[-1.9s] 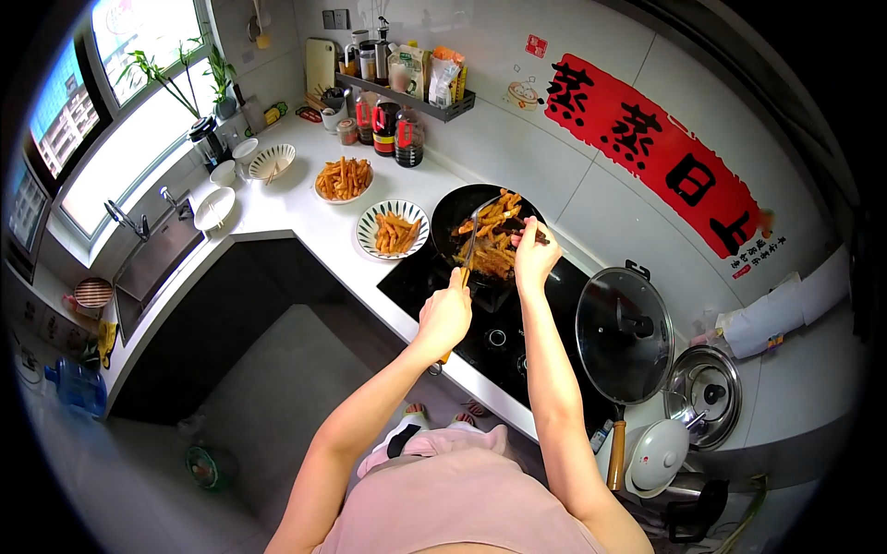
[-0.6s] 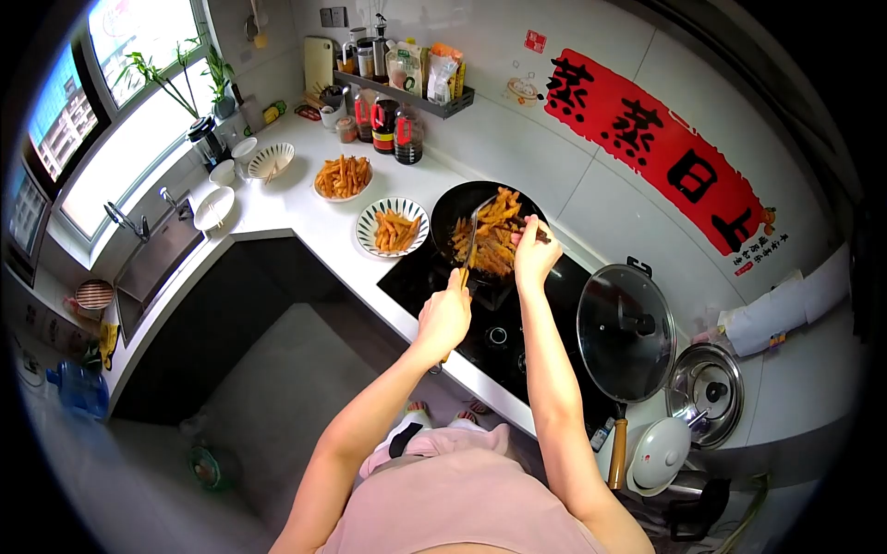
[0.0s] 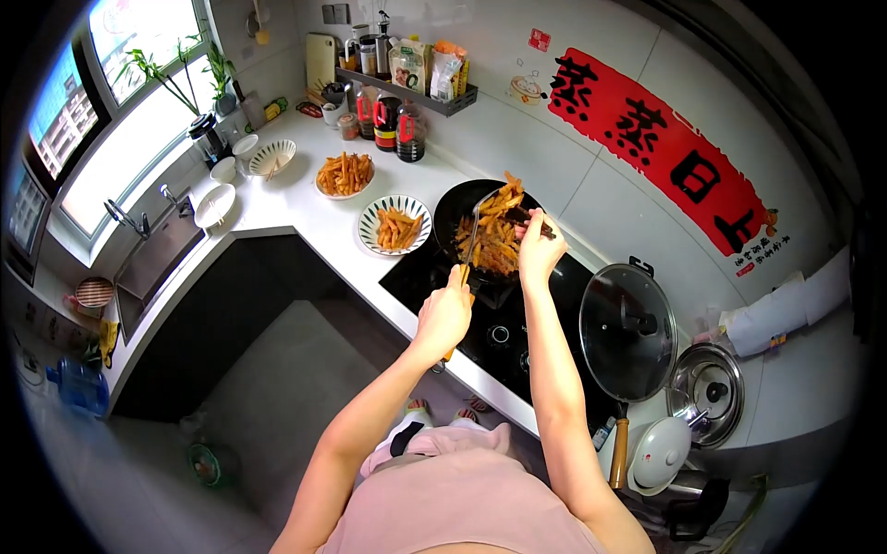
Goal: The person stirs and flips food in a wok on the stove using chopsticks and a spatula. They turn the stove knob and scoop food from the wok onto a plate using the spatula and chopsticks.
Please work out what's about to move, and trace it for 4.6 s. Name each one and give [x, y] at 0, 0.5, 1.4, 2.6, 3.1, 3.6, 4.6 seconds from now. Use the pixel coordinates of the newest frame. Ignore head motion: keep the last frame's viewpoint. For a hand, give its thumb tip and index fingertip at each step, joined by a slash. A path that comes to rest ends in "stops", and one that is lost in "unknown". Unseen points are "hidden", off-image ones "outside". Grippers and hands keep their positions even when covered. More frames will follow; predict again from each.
metal ladle with wooden handle: [471, 247] [471, 254] [368, 251] [466, 201] [463, 214] [462, 233] [466, 235]
pair of dark chopsticks: [525, 219] [525, 231] [425, 215] [569, 218] [550, 242] [562, 231] [541, 225]
bunch of fried potato strips: [499, 217] [495, 229] [492, 243] [492, 243] [497, 244] [509, 248] [502, 234]
left hand: [466, 289]/[455, 270] [464, 294]/[455, 277] [368, 273]/[365, 264] [434, 207]/[434, 205] [441, 212]/[434, 211] [437, 227]/[432, 234] [448, 237]/[434, 244]
right hand: [539, 212]/[530, 215] [534, 222]/[527, 225] [424, 202]/[423, 209] [561, 210]/[556, 212] [558, 233]/[553, 235] [573, 218]/[567, 222] [547, 219]/[548, 223]

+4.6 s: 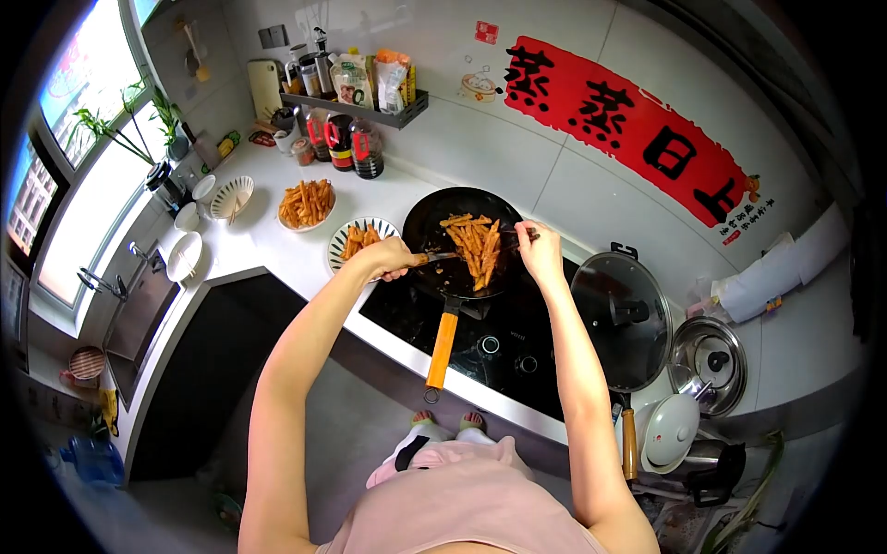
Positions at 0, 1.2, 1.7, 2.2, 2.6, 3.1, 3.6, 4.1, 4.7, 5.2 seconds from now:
metal ladle with wooden handle: [438, 256] [442, 252] [444, 250] [431, 251] [422, 246] stops
pair of dark chopsticks: [514, 233] [513, 233] [507, 229] [500, 226] [492, 223] [490, 229] [490, 230] [491, 232] [491, 229] [493, 219]
bunch of fried potato strips: [475, 245] [471, 238] [474, 228] [464, 221] [455, 215] [452, 219] [454, 220] [454, 220] [454, 217] [455, 209]
left hand: [419, 261]/[406, 272] [425, 264]/[425, 270] [429, 268]/[433, 260] [415, 271]/[418, 262] [408, 265]/[407, 271] stops
right hand: [520, 225]/[521, 229] [516, 222]/[514, 226] [511, 218]/[510, 221] [506, 214]/[504, 219] [497, 215]/[495, 219] [493, 218]/[490, 222] [496, 219]/[490, 224] [496, 223]/[491, 225] [497, 220]/[492, 222] [501, 211]/[496, 215]

